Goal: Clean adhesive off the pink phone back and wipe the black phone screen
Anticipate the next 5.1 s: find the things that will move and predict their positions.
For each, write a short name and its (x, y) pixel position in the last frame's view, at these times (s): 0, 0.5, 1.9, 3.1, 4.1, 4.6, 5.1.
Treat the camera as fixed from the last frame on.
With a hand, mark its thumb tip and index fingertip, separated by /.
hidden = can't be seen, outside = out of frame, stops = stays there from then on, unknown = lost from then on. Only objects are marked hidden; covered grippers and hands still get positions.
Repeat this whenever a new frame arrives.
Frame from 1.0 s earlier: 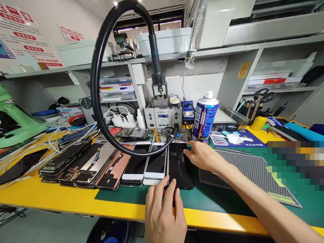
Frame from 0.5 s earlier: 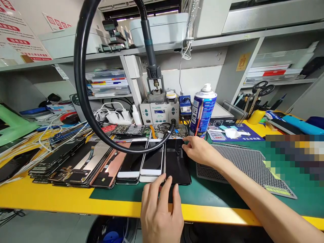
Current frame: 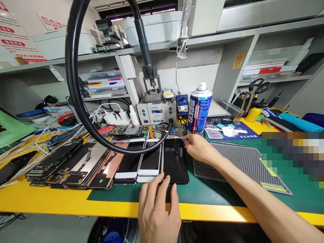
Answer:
left hand: (172, 186)/(171, 178) (172, 187)/(171, 179) (161, 156)/(165, 141) (176, 178)/(168, 156) (176, 184)/(173, 162) (95, 198)/(102, 176) (96, 197)/(103, 184)
right hand: (181, 143)/(181, 139) (181, 148)/(182, 145) (182, 153)/(183, 150) (182, 152)/(183, 149) (185, 151)/(185, 156) (186, 152)/(184, 154) (182, 157)/(183, 157)

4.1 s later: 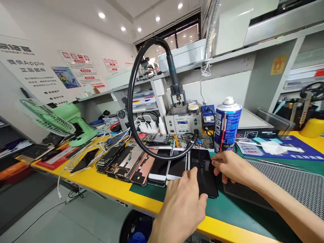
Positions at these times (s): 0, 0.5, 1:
left hand: (204, 194)/(200, 172) (138, 188)/(141, 173) (138, 189)/(141, 180)
right hand: (213, 163)/(213, 169) (214, 165)/(211, 166) (209, 169)/(211, 169)

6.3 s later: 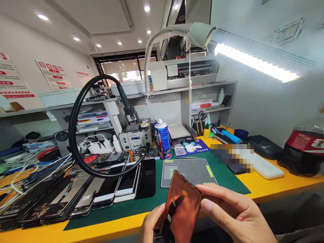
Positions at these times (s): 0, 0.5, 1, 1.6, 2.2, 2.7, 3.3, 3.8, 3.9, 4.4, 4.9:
phone screen panel with copper-pink back: (181, 211) (175, 208) (180, 198) (181, 167) (175, 164) (178, 156) (180, 159) (179, 160) (177, 159) (175, 160) (170, 167)
right hand: (200, 202)/(195, 191) (202, 191)/(197, 184) (195, 168)/(190, 172) (186, 144)/(186, 147) (182, 141)/(180, 144) (185, 142)/(185, 143) (187, 145)/(187, 145) (188, 144)/(188, 145) (189, 145)/(187, 147) (189, 149)/(189, 153) (186, 157)/(186, 161)

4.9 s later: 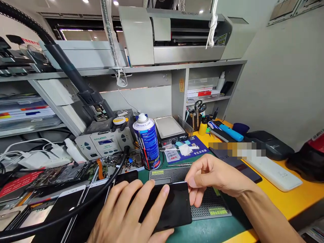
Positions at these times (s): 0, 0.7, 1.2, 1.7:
right hand: (189, 185)/(188, 189) (188, 188)/(189, 194) (188, 185)/(192, 197) (192, 188)/(191, 192)

